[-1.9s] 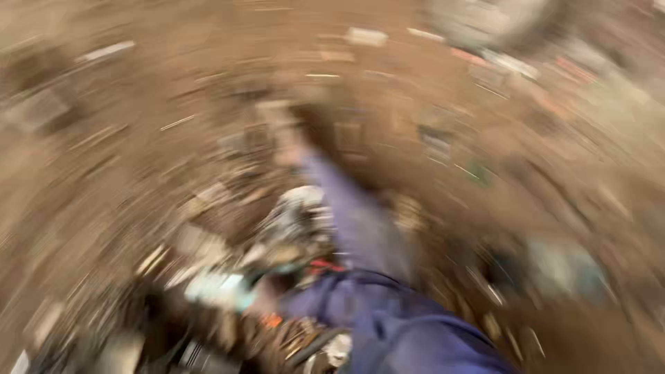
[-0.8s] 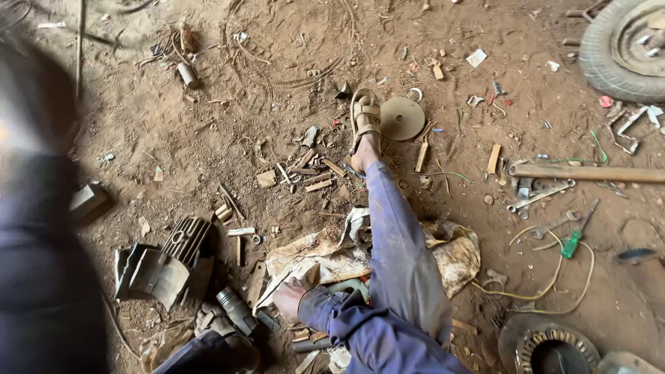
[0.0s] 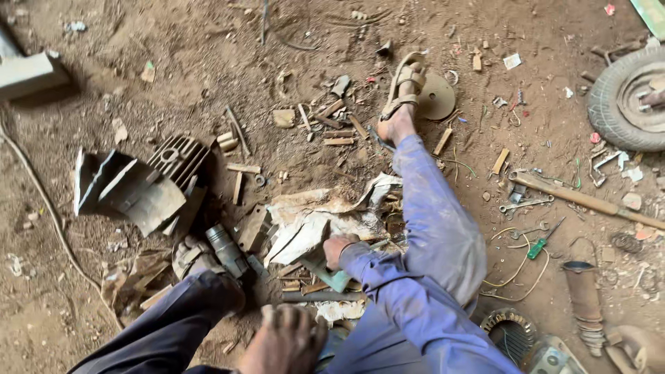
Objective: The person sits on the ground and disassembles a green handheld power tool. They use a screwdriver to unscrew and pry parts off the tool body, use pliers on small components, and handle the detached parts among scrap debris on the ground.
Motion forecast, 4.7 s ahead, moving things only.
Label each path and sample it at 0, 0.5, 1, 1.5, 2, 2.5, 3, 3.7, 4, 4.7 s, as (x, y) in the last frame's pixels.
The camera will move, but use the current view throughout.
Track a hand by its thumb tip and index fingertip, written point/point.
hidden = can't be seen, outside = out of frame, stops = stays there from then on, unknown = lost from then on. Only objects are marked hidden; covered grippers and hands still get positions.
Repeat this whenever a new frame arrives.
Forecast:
green and grey power tool: (330, 274) (330, 274) (335, 260) (314, 251) (329, 265) (327, 277) (321, 270) (332, 251) (333, 241) (289, 219)
dirty white sack: (327, 216) (341, 197) (339, 212) (339, 212) (339, 212) (339, 212) (339, 212) (339, 212) (339, 212) (358, 202)
left hand: (310, 339)/(311, 314) outside/(321, 346) (344, 373)/(331, 337) (324, 356)/(313, 324) (281, 289)/(279, 284) (302, 306)/(287, 298) (302, 287)/(284, 289) (302, 253)/(282, 262) (326, 299)/(306, 267) (288, 259)/(275, 252)
right hand: (328, 266)/(333, 256) (314, 219)/(314, 215) (290, 267)/(310, 250) (293, 275)/(298, 227) (325, 309)/(308, 247) (335, 315)/(309, 253) (329, 306)/(313, 242) (333, 267)/(318, 221) (346, 232)/(327, 218) (330, 220)/(337, 223)

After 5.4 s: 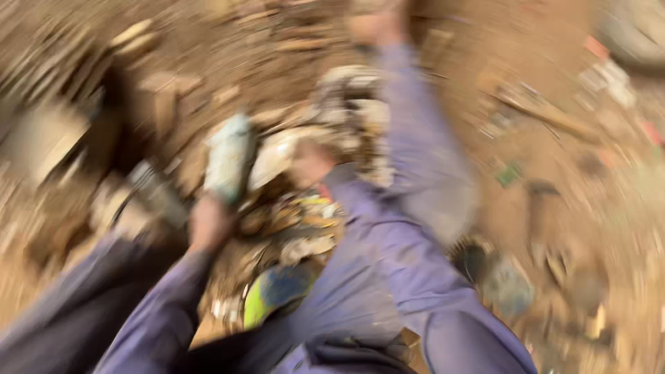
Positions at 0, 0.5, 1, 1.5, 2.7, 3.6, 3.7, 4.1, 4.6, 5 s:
green and grey power tool: (230, 161) (211, 163) (192, 164) (230, 180) (255, 150) (256, 159) stops
green-handled screwdriver: (512, 171) (512, 171) (519, 167) (565, 153) (339, 169) (290, 175) (290, 175) (304, 178) stops
dirty white sack: (327, 125) (269, 70) stops
right hand: (280, 168)/(286, 152) (494, 173)/(501, 173) (496, 171)/(516, 172) (557, 186)/(550, 178) (356, 174)/(350, 163) (309, 180)/(302, 166) (309, 178)/(303, 165) (321, 178)/(331, 185) (319, 175)/(336, 184) (315, 186)/(323, 182)

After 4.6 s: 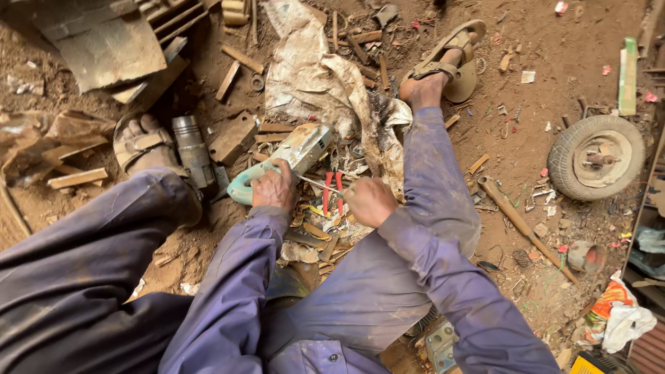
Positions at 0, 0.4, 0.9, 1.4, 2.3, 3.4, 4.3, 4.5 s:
green and grey power tool: (288, 161) (288, 160) (288, 158) (289, 157) (289, 153) (293, 150) stops
green-handled screwdriver: (332, 190) (336, 193) (334, 194) (333, 189) (330, 185) (340, 181) (347, 168) (347, 171)
left hand: (281, 183)/(274, 161) (285, 181)/(274, 161) (280, 183)/(272, 162) (283, 182)/(270, 171) (273, 179)/(281, 161) (282, 162)/(283, 151) (287, 156)/(275, 138) (278, 158)/(275, 139)
right hand: (345, 191)/(357, 204) (342, 200)/(350, 198) (344, 202)/(349, 199) (348, 194)/(343, 193) (344, 191)/(338, 187) (353, 182)/(355, 179) (357, 170)/(368, 156) (357, 171)/(365, 166)

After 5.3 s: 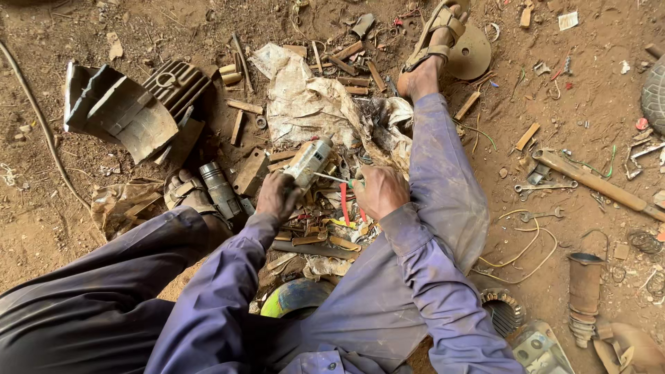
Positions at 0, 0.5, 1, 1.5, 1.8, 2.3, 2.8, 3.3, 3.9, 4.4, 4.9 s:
green and grey power tool: (302, 169) (304, 172) (301, 175) (300, 175) (293, 174) (287, 172) (291, 174) stops
green-handled screwdriver: (344, 181) (345, 180) (345, 182) (345, 182) (351, 167) (337, 183) (322, 188) (315, 191) (314, 195) (320, 196) (320, 194)
left hand: (297, 189)/(291, 185) (290, 179)/(294, 174) (271, 171)/(258, 164) (279, 220)/(272, 188) (274, 184)/(256, 181) (274, 194)/(282, 202) (276, 194)/(258, 218) (277, 196)/(262, 218) stops
right hand: (356, 182)/(365, 179) (355, 181)/(366, 179) (355, 182)/(364, 180) (354, 182)/(363, 181) (364, 171)/(369, 170) (345, 187)/(346, 177) (332, 192)/(331, 183) (331, 196)/(326, 193) (329, 206)/(325, 195) (335, 204)/(339, 201) (335, 199)/(340, 201)

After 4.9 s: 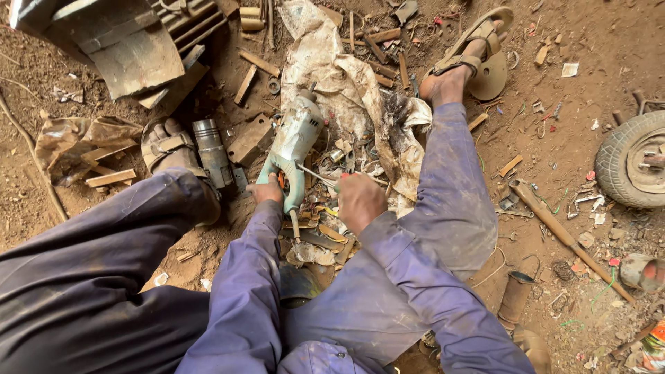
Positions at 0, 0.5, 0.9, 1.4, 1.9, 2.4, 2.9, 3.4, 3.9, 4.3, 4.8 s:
green and grey power tool: (292, 148) (292, 147) (291, 147) (291, 147) (291, 145) (292, 146) (292, 142) (292, 142) (290, 132) stops
green-handled screwdriver: (326, 182) (325, 180) (326, 181) (326, 182) (328, 184) (327, 180) (325, 184) (331, 181) (359, 161) (361, 166) (358, 160)
left hand: (273, 170)/(248, 186) (273, 169)/(247, 184) (273, 169)/(249, 184) (272, 167)/(248, 183) (273, 166)/(247, 183) (287, 169)/(265, 169) (299, 189)/(283, 155) (298, 187)/(289, 163) (296, 158)/(290, 156) (292, 165)/(292, 157) (301, 157)/(296, 154)
right hand: (342, 191)/(345, 194) (341, 190)/(343, 189) (340, 192)/(338, 188) (344, 191)/(338, 184) (344, 194)/(337, 185) (342, 191)/(339, 182) (335, 195)/(334, 184) (350, 188)/(341, 184) (372, 181)/(373, 171) (370, 181)/(371, 168) (366, 174)/(368, 162)

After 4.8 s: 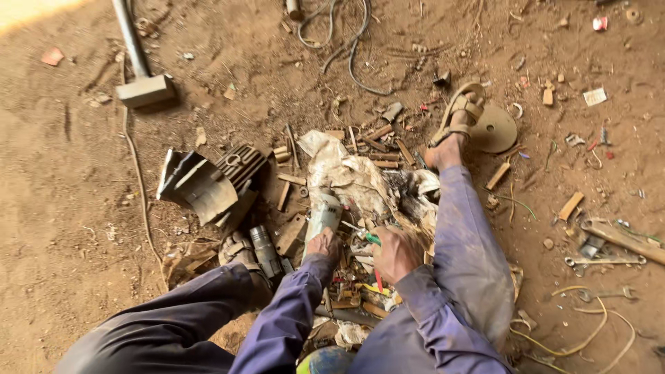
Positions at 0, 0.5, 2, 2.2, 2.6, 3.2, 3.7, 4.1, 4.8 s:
green and grey power tool: (323, 223) (321, 235) (320, 236) (322, 235) (335, 240) (340, 241) (347, 238) (347, 230) (353, 252)
green-handled screwdriver: (365, 235) (365, 233) (376, 228) (375, 228) (375, 231) (371, 240) (389, 215) (382, 220) (386, 214)
left hand: (335, 244)/(332, 242) (317, 236)/(318, 234) (321, 250)/(309, 256) (329, 259)/(312, 261) (355, 294)/(347, 283) (324, 275)/(312, 266) (338, 266)/(330, 260) (331, 263)/(319, 254) (352, 300)/(342, 281)
right hand: (374, 246)/(375, 235) (380, 247)/(382, 242) (382, 239)/(385, 228) (382, 239)/(384, 227) (381, 241)/(385, 230) (381, 248)/(382, 236) (388, 230)/(388, 221) (393, 231)/(396, 224) (398, 226)/(402, 217)

